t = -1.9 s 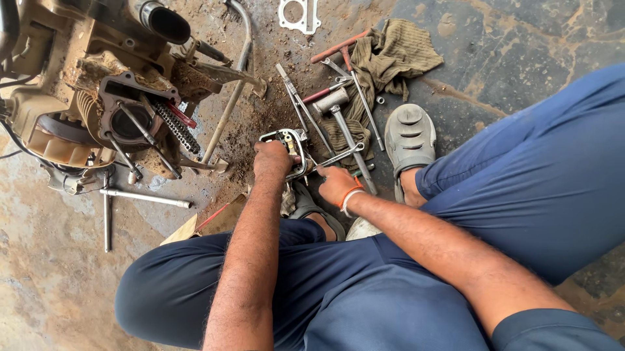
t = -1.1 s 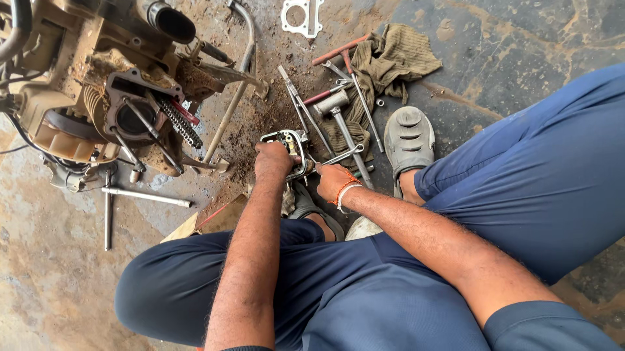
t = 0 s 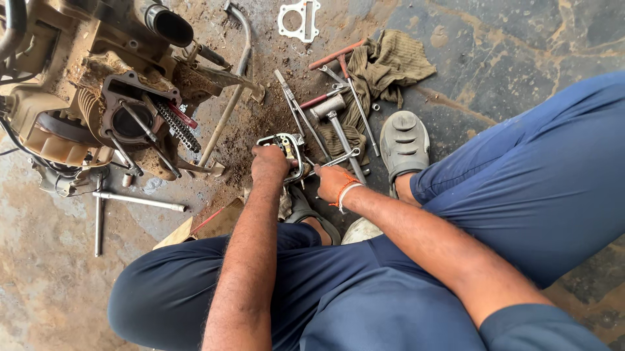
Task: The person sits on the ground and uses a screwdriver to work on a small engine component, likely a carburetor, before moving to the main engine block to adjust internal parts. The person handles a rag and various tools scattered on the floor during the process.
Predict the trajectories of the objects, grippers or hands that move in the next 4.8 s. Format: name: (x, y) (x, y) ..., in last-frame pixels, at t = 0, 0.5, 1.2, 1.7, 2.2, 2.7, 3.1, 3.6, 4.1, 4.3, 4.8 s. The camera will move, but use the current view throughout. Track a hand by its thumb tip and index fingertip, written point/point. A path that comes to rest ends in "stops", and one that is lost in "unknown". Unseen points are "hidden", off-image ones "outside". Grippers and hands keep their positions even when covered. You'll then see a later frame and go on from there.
finned metal cylinder head: (284, 157) (283, 158) (281, 157) (282, 157) (283, 154) (284, 151) (285, 150) (281, 150) (265, 151) (261, 144) (262, 145)
green-handled screwdriver: (313, 166) (314, 173) (314, 173) (314, 173) (314, 154) (305, 153) (310, 147) (316, 141) (319, 151) (315, 155) (312, 158)
left hand: (298, 163)/(258, 153) (296, 162)/(267, 156) (296, 164)/(265, 157) (297, 165)/(266, 158) (296, 155)/(265, 159) (309, 160)/(269, 130) (297, 176)/(264, 124) (289, 178)/(261, 128) (265, 172)/(257, 130) (261, 157)/(252, 125) (263, 153)/(255, 126)
right hand: (326, 186)/(318, 169) (320, 187)/(315, 166) (316, 186)/(314, 170) (314, 184)/(314, 171) (331, 179)/(319, 156) (309, 166)/(302, 154) (327, 163)/(311, 146) (329, 150)/(324, 147) (331, 163)/(324, 155) (324, 165)/(316, 155) (317, 165)/(311, 155)

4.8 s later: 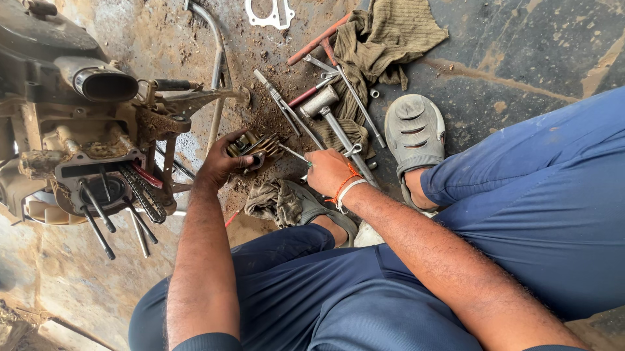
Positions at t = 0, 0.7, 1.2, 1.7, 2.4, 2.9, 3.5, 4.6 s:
green-handled screwdriver: (306, 161) (294, 131) (299, 127) (309, 120) (296, 124) (285, 125) (290, 125) (296, 122)
left hand: (253, 161)/(245, 129) (258, 162)/(249, 132) (252, 153)/(241, 129) (246, 152)/(238, 130) stops
right hand: (312, 169)/(305, 157) (292, 134)/(288, 119) (303, 117)/(307, 105) (318, 109)/(325, 98) (299, 115)/(303, 101) (283, 124)/(286, 114) (289, 122)/(290, 108) (300, 111)/(307, 99)

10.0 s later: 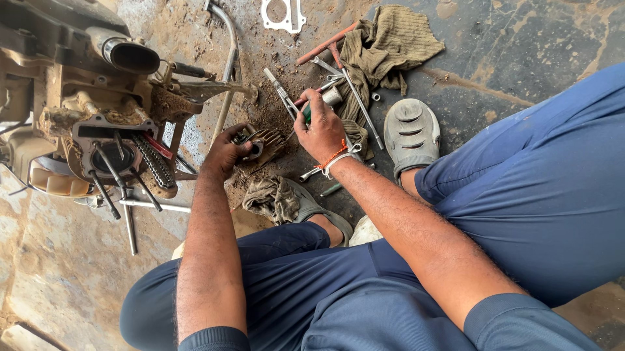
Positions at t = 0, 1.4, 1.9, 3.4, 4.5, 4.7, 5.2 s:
finned metal cylinder head: (259, 144) (258, 154) (264, 169) (282, 171) (146, 207) (146, 206) (154, 205)
green-handled screwdriver: (303, 120) (306, 126) (295, 144) (331, 119) (256, 210) (260, 211) (249, 207)
left hand: (250, 142)/(245, 124) (252, 157)/(248, 134) (258, 184)/(259, 152) (281, 181)/(279, 146) (151, 231)/(109, 195) (154, 227)/(115, 196) (162, 228)/(120, 191)
right hand: (300, 114)/(303, 96) (310, 113)/(314, 97) (289, 145)/(290, 136) (336, 105)/(345, 101) (283, 202)/(275, 199) (281, 215)/(269, 203) (265, 218)/(248, 197)

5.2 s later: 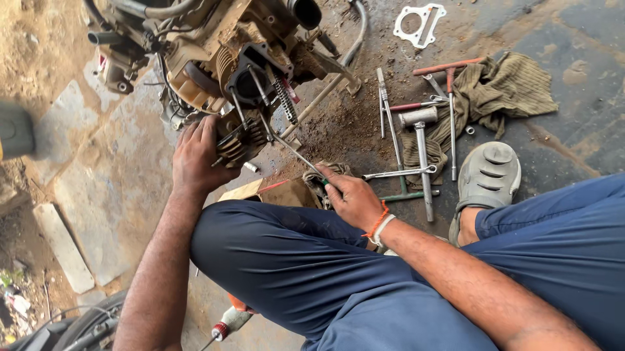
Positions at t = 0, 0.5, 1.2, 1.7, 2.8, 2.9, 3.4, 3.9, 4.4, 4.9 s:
green-handled screwdriver: (317, 173) (307, 173) (304, 175) (308, 152) (323, 132) (326, 162) (312, 169) (303, 168) (303, 156) (294, 159)
right hand: (328, 187)/(319, 164) (317, 187)/(316, 171) (307, 183)/(306, 168) (322, 166)/(311, 152) (333, 146)/(324, 135) (333, 166)/(322, 157) (328, 169)/(317, 163) (322, 161)/(310, 153) (317, 169)/(308, 154) (307, 168)/(300, 155)

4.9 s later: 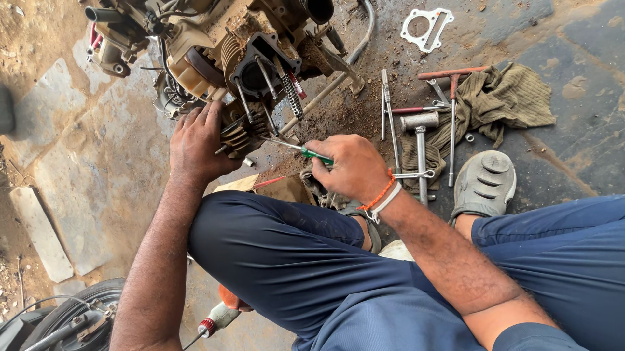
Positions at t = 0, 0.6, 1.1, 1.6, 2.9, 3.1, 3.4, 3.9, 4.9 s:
green-handled screwdriver: (302, 150) (292, 155) (290, 156) (298, 146) (291, 160) (290, 164) (289, 162) stops
right hand: (315, 160)/(308, 147) (304, 171)/(296, 152) (299, 176)/(291, 153) (312, 164)/(301, 147) (299, 174)/(291, 157) (296, 176)/(289, 163) (296, 176)/(289, 161) stops

